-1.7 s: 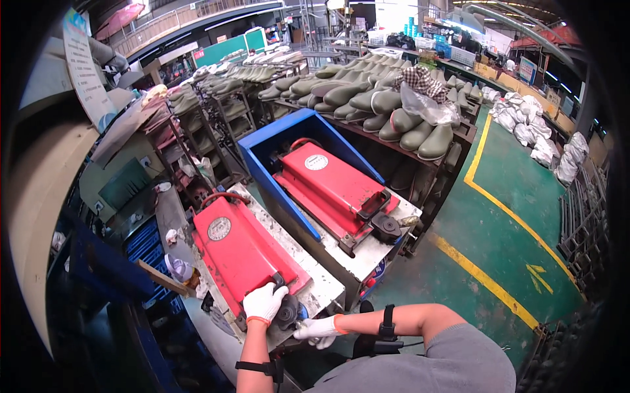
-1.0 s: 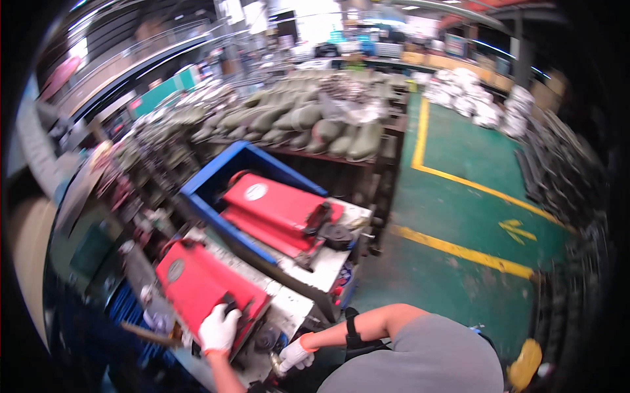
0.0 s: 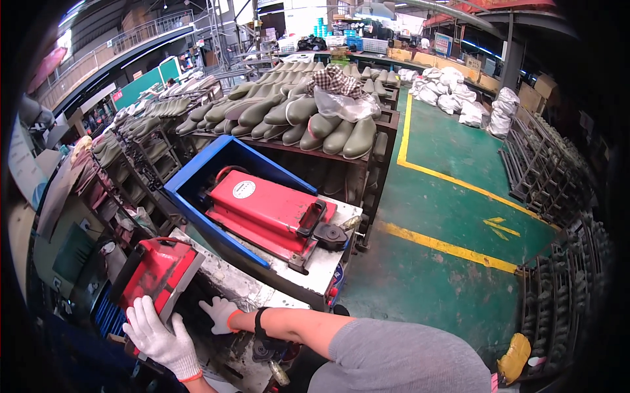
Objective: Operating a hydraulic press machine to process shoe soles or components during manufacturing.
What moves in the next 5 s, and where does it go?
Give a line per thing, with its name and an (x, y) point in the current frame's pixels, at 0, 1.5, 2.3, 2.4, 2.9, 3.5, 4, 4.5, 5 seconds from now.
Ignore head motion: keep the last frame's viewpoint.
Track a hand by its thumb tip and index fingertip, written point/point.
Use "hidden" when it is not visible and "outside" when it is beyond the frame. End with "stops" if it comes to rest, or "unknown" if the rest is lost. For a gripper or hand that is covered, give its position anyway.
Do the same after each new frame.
red press lid with worn round label: (157, 283) (163, 290) (163, 290) (163, 290) (163, 290) (163, 290) (165, 295) (182, 301) (200, 306)
black shoe on a last: hidden hidden outside outside outside (210, 320) (215, 326) hidden hidden
left hand: (171, 323)/(145, 301) outside outside outside outside (127, 337)/(98, 324) (150, 270)/(151, 276) (218, 310)/(215, 318) (256, 327)/(248, 332)
right hand: (217, 330)/(202, 300) (256, 352)/(248, 351) (256, 352)/(252, 350) (257, 352)/(256, 350) (257, 385)/(237, 374) (208, 327)/(194, 304) (211, 330)/(199, 306) (280, 310)/(277, 305) (279, 366)/(274, 374)

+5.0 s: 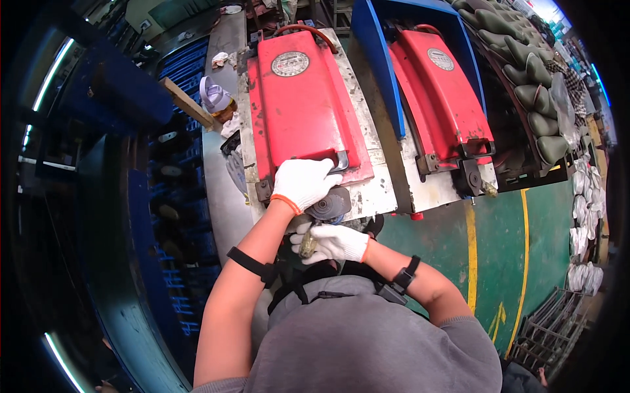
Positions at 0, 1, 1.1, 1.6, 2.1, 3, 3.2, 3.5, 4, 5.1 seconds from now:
red press lid with worn round label: (303, 110) (306, 97) stops
red press lid with white round label: (445, 98) (445, 98) (445, 98) (445, 98) (443, 93) (480, 36) stops
press locking lever with taped handle: (313, 231) hidden hidden hidden hidden hidden hidden (335, 212) stops
press locking lever with brass-colored handle: (482, 186) (476, 181) (475, 181) (468, 183) (473, 192) (466, 201) stops
black shoe on a last: hidden hidden hidden hidden hidden (438, 93) (434, 99) (436, 120) (372, 144) (182, 267)
left hand: (339, 178)/(323, 175) (443, 166)/(451, 146) (450, 168)/(461, 146) (449, 159)/(463, 146) (459, 154)/(471, 138) (481, 55)/(500, 30) (483, 58)/(500, 28) (456, 86)/(444, 41) (349, 172)/(343, 149) (181, 267)/(171, 273)
right hand: (313, 230)/(298, 230) (476, 173)/(479, 169) (474, 173)/(476, 170) (473, 177)/(467, 184) (446, 199)/(463, 187) (433, 125)/(449, 102) (433, 122)/(444, 99) (448, 120)/(451, 114) (412, 165)/(384, 150) (339, 204)/(327, 191)

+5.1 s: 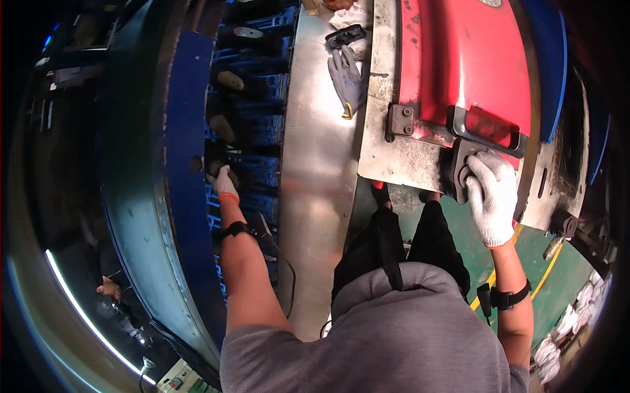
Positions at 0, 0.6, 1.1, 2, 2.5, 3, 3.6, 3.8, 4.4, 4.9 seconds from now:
press locking lever with brass-colored handle: (557, 239) (557, 239) (557, 239) (557, 239) (557, 239) (557, 239) (559, 242) (560, 243) (571, 241) (571, 241)
black shoe on a last: hidden (232, 238) (239, 243) (583, 166) (570, 137) (573, 144) hidden hidden hidden hidden
left hand: (226, 167)/(210, 172) (219, 234)/(226, 240) (253, 251)/(243, 245) (598, 202)/(587, 99) unknown
right hand: (474, 181)/(473, 160) (484, 177)/(479, 157) (479, 175)/(477, 156) (580, 188)/(590, 159) (567, 144)/(579, 122) (577, 160)/(585, 148) (541, 231)/(530, 224) (540, 235)/(531, 232) (560, 248)/(559, 241) (577, 247)/(579, 242)

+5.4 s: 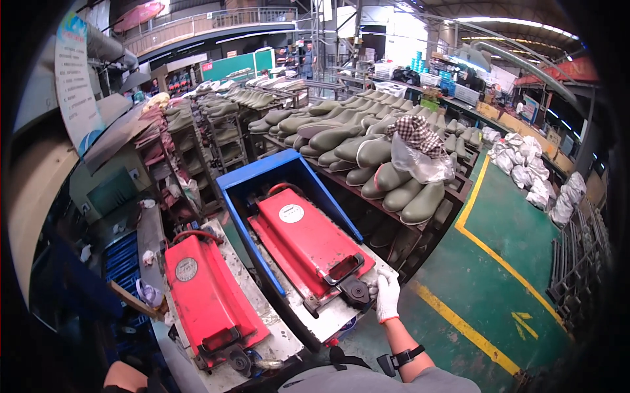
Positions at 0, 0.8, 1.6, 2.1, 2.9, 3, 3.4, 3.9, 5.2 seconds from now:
left hand: (146, 334)/(121, 322) (186, 375)/(160, 361) (255, 340)/(244, 347) (256, 339)/(243, 348) (257, 340)/(245, 348) stops
right hand: (381, 277)/(379, 271) (288, 330)/(286, 323) (259, 366)/(264, 355) stops

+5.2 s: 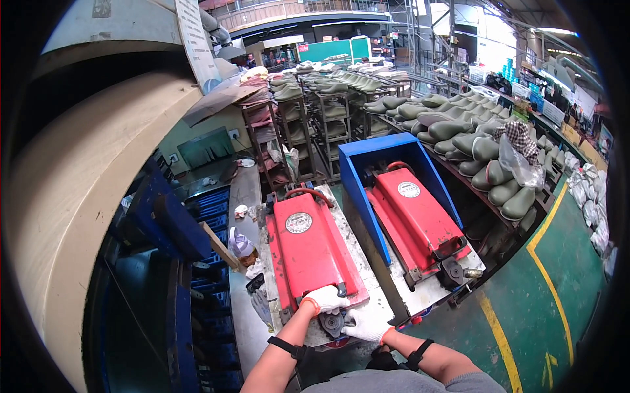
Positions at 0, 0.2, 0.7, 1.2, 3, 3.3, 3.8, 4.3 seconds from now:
red press lid with worn round label: (309, 252) (309, 252) (309, 252) (309, 252) (309, 252) (309, 252) (308, 247) (301, 220)
press locking lever with taped handle: (342, 322) (342, 322) (342, 322) (342, 322) (346, 332) (333, 339) (327, 342) (327, 342)
left hand: (351, 303)/(339, 308) (350, 303)/(339, 308) (350, 303)/(339, 309) (350, 303)/(338, 309) (350, 303)/(342, 307) (351, 302)/(341, 308) (340, 292)/(331, 287) (314, 228)/(303, 199)
right hand: (342, 330)/(348, 323) (342, 330)/(348, 322) (342, 330)/(348, 322) (342, 330)/(350, 322) (351, 341)/(358, 347) (332, 357)/(347, 364) (345, 323)/(348, 328) (304, 291)/(307, 261)

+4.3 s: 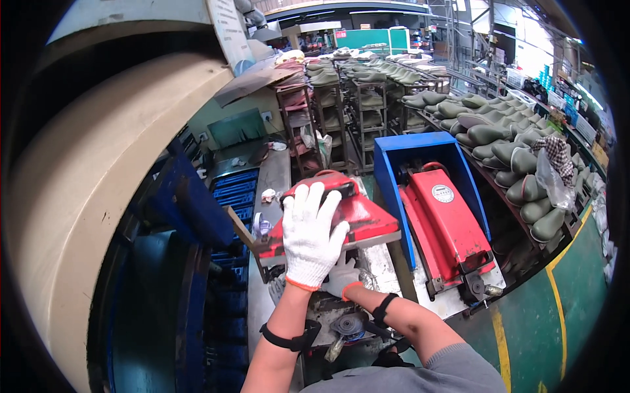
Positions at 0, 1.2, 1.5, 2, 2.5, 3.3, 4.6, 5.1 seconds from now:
red press lid with worn round label: (330, 216) (321, 221) (321, 221) hidden hidden hidden (335, 218) (336, 233)
black shoe on a last: hidden (230, 355) (210, 343) (207, 342) (207, 342) (207, 342) hidden hidden
black shoe on a last: hidden hidden hidden hidden outside outside (327, 286) hidden
left hand: (343, 228)/(335, 197) (227, 354)/(229, 355) (201, 346)/(199, 348) (202, 391)/outside outside outside (324, 197)/(320, 179) (353, 253)/(332, 255)
right hand: (324, 285)/(331, 255) (350, 318)/(345, 309) (356, 317)/(350, 311) (358, 314)/(353, 308) (364, 313)/(359, 307) (354, 318)/(350, 312) (321, 270)/(329, 255) (394, 310)/(389, 322)

